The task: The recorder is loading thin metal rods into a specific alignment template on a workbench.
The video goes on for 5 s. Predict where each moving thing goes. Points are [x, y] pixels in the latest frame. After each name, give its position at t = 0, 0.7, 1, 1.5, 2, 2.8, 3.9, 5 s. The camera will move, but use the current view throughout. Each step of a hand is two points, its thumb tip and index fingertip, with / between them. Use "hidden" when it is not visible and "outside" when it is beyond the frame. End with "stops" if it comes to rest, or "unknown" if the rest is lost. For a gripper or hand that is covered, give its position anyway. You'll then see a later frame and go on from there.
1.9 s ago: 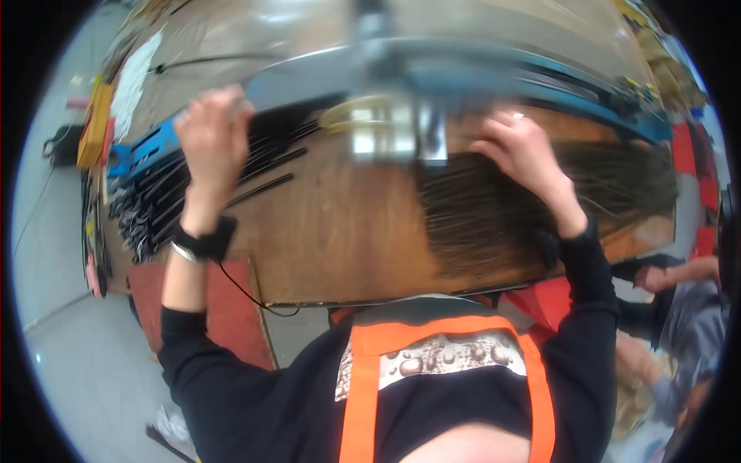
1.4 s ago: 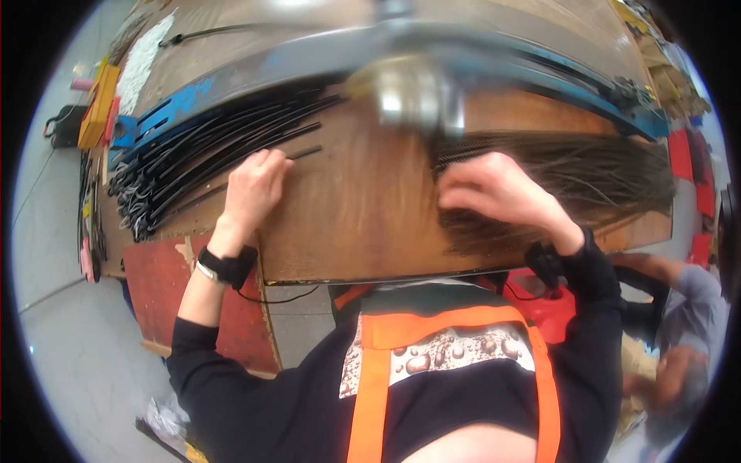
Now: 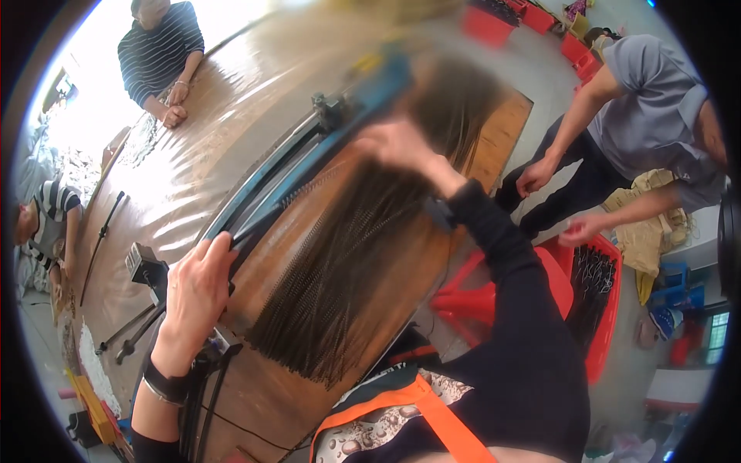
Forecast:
black tube shaft: [185, 286] [180, 295] [172, 297] [147, 344] [148, 383] [168, 377] [169, 385] [133, 431]
long coil spring: [342, 166] [370, 165] [343, 207] [276, 204] [260, 254] [274, 256] [247, 266] [88, 296]
left hand: [228, 256]/[236, 230] [207, 282]/[213, 249] [196, 287]/[202, 256] [164, 313]/[163, 291] [166, 358]/[162, 333] [177, 363]/[177, 333] [174, 387]/[168, 365] [127, 412]/[117, 404]
right hand: [348, 158]/[344, 147] [382, 141]/[382, 137] [344, 174]/[338, 156] [308, 230]/[300, 224] [246, 277]/[239, 272] [243, 293]/[232, 279] [233, 301]/[217, 284] [157, 321]/[150, 315]

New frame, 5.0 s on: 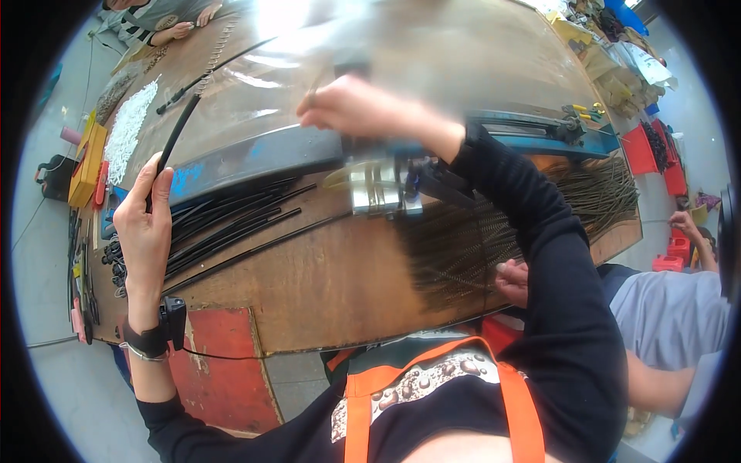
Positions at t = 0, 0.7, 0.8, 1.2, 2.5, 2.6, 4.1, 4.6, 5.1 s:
black tube shaft: [149, 203] [142, 214] [141, 218] [217, 147] [243, 141] [247, 138] [205, 106] [205, 106] hidden
long coil spring: [255, 29] [255, 39] [317, 80] [453, 118] [414, 113] hidden hidden hidden hidden
black tube shaft: [255, 249] [255, 249] [255, 249] [255, 249] [255, 249] [255, 249] [237, 263] [278, 286] [272, 266]
long coil spring: hidden hidden hidden hidden hidden hidden [496, 218] [511, 234] [529, 220]
left hand: [163, 175]/[156, 156] [155, 187]/[149, 169] [170, 185]/[168, 165] [312, 121]/[312, 119] [329, 122]/[318, 125] [330, 120]/[318, 124] [306, 234]/[299, 232] [374, 262]/[365, 265] [402, 253]/[385, 256]
right hand: [310, 121]/[301, 110] [361, 101]/[357, 99] [452, 99]/[447, 99] [534, 117]/[535, 116] [486, 150]/[480, 144] [481, 161]/[475, 155] [416, 239]/[423, 234] [424, 250]/[427, 239] [447, 249]/[449, 228]

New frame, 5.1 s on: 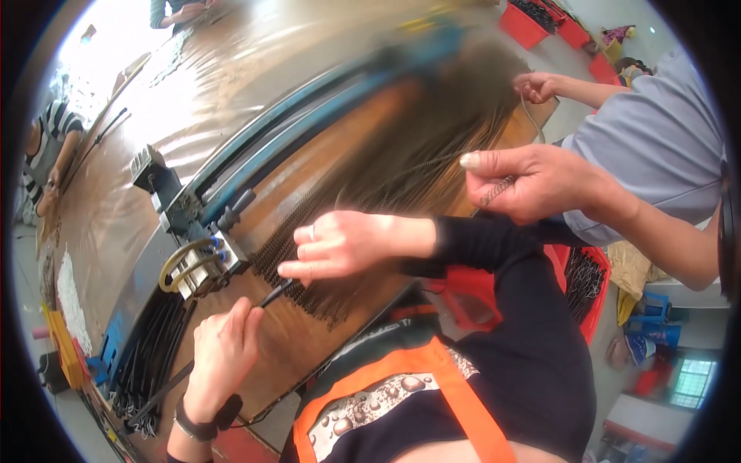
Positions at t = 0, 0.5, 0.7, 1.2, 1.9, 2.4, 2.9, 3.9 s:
black tube shaft: [208, 353] [188, 333] [192, 300] [182, 245] [154, 283] [156, 305] [160, 330] [101, 341]
long coil spring: [376, 191] [369, 199] [372, 192] [393, 151] [342, 174] [317, 187] [273, 230] [220, 117]
left hand: [253, 311]/[243, 320] [250, 290]/[239, 299] [228, 274]/[225, 264] [231, 225]/[236, 202] [161, 281]/[158, 254] [165, 304]/[159, 280] [155, 325]/[147, 301] [89, 339]/[82, 325]
right hand: [304, 275]/[281, 264] [289, 260]/[257, 243] [286, 236]/[264, 204] [332, 142]/[332, 110] [279, 196]/[276, 177] [262, 208]/[257, 201] [212, 238]/[190, 230] [314, 145]/[304, 132]

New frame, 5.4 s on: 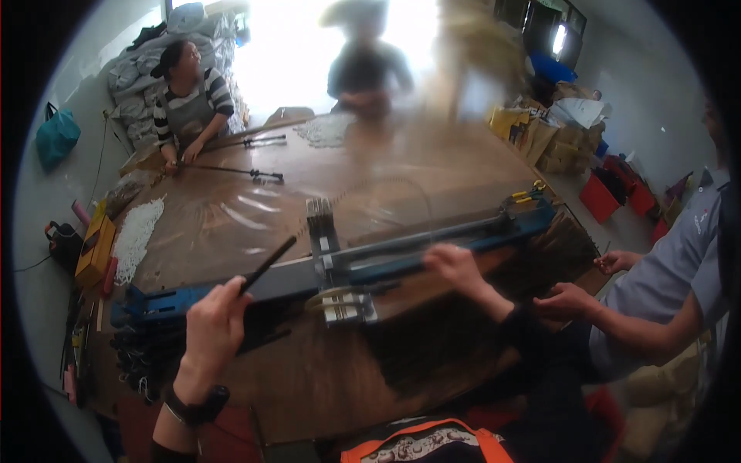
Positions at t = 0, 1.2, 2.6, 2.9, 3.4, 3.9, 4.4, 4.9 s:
black tube shaft: [214, 315] [206, 291] [244, 267] [236, 277] [228, 276] [237, 260] [214, 235] [208, 227]
long coil spring: [399, 179] [385, 238] [429, 232] [403, 234] hidden hidden hidden hidden
left hand: [243, 296]/[241, 281] [239, 280]/[242, 270] [328, 247]/[318, 250] [308, 253]/[299, 256] [305, 253]/[295, 256] [301, 244]/[296, 247] [237, 247]/[240, 232] [258, 334]/[250, 329]
right hand: [428, 257]/[428, 257] [468, 217]/[465, 218] [493, 222]/[490, 217] [438, 269]/[438, 255] [404, 281]/[404, 265] [392, 277]/[390, 267] [451, 282]/[451, 280] [436, 297]/[430, 295]

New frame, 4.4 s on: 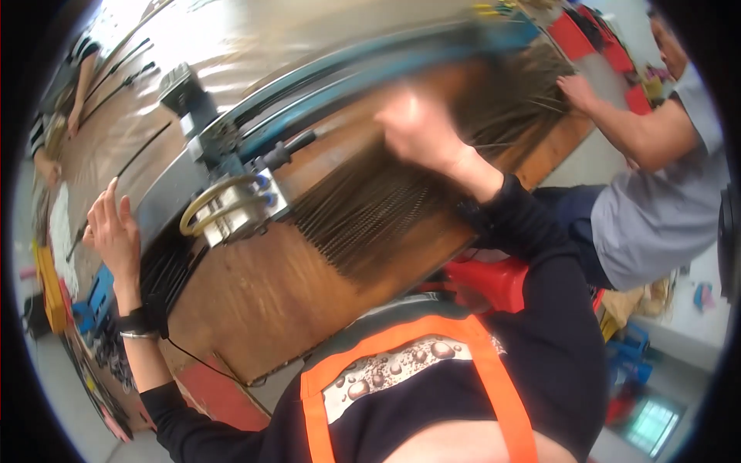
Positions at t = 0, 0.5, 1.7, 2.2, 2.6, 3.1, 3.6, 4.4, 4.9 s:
black tube shaft: hidden [161, 318] [208, 321] [185, 166] [152, 184] [118, 241] [136, 265] [144, 294] [48, 295]
long coil spring: hidden [400, 136] [423, 169] [427, 89] [439, 85] [369, 90] [376, 116] [352, 144] [147, 25]
left hand: [119, 200]/[112, 183] [189, 271]/[179, 272] [270, 271]/[262, 275] [214, 157]/[251, 112] [209, 147]/[232, 108] [154, 207]/[147, 190] [161, 234]/[155, 219] [179, 265]/[189, 225] [42, 265]/[34, 247]
right hand: [395, 124]/[394, 122] [376, 151]/[367, 150] [312, 246]/[299, 222] [396, 83]/[404, 52] [404, 81]/[412, 53] [324, 119]/[313, 97] [314, 131]/[311, 112] [274, 176]/[265, 147] [215, 82]/[214, 82]

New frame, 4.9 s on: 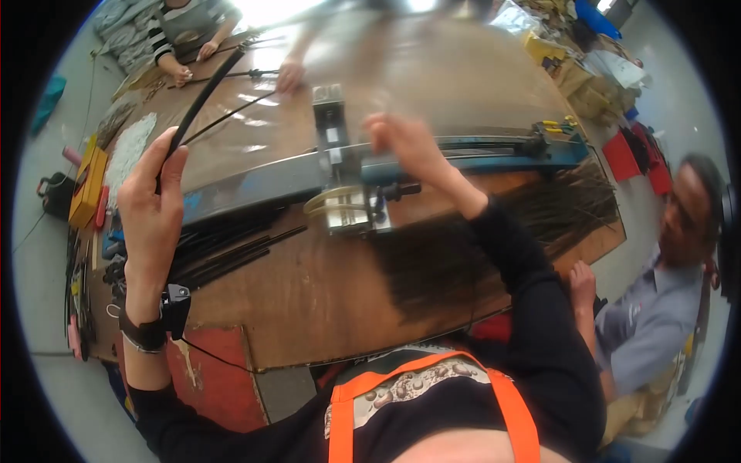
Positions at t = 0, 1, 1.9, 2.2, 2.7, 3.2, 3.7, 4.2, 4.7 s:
black tube shaft: [159, 185] [167, 227] [209, 184] [204, 196] [221, 184] [246, 177] [239, 154] [184, 177] [184, 177]
long coil spring: [336, 52] [286, 88] [440, 139] [440, 135] [419, 146] hidden hidden hidden hidden
left hand: [173, 159]/[170, 139] [182, 201]/[177, 191] [303, 159]/[296, 161] [316, 161]/[303, 165] [300, 163]/[293, 168] [302, 165]/[293, 168] [260, 155]/[259, 150] [409, 295]/[395, 287] [281, 274]/[275, 258]
right hand: [371, 130]/[366, 128] [310, 143]/[311, 136] [504, 141]/[507, 139] [502, 139]/[504, 138] [467, 172]/[463, 161] [422, 198]/[419, 184] [422, 215]/[424, 208] [419, 242]/[418, 235] [403, 259]/[396, 256]

